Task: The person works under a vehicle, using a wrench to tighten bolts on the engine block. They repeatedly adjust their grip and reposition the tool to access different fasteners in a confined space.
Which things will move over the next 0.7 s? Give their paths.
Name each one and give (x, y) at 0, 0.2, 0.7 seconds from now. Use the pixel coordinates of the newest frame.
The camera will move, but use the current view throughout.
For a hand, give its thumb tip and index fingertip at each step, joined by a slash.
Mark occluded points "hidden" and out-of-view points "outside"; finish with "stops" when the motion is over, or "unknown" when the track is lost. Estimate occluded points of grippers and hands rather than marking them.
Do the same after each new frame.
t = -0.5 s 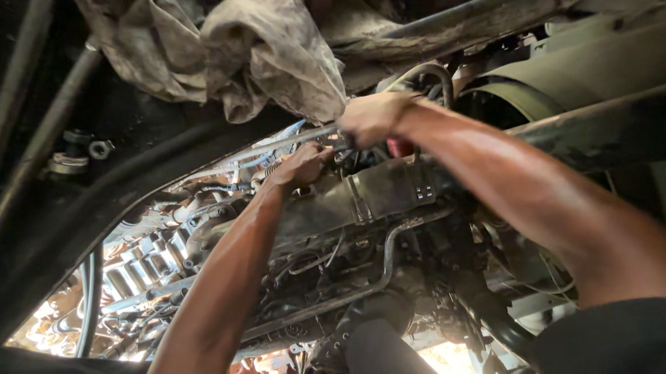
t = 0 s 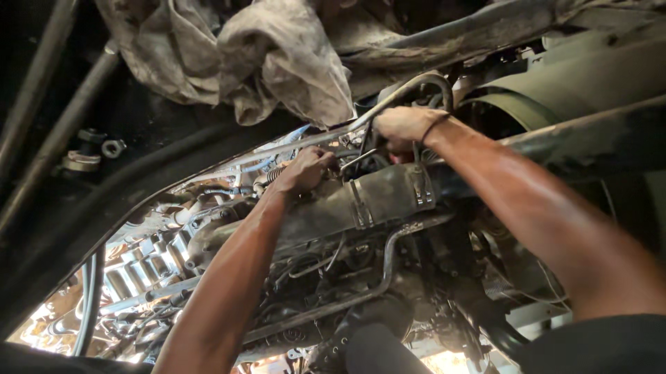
metal wrench: (359, 159) (338, 153) (360, 168)
right hand: (392, 146)/(393, 148) (335, 139)/(342, 132) (387, 162)/(386, 164)

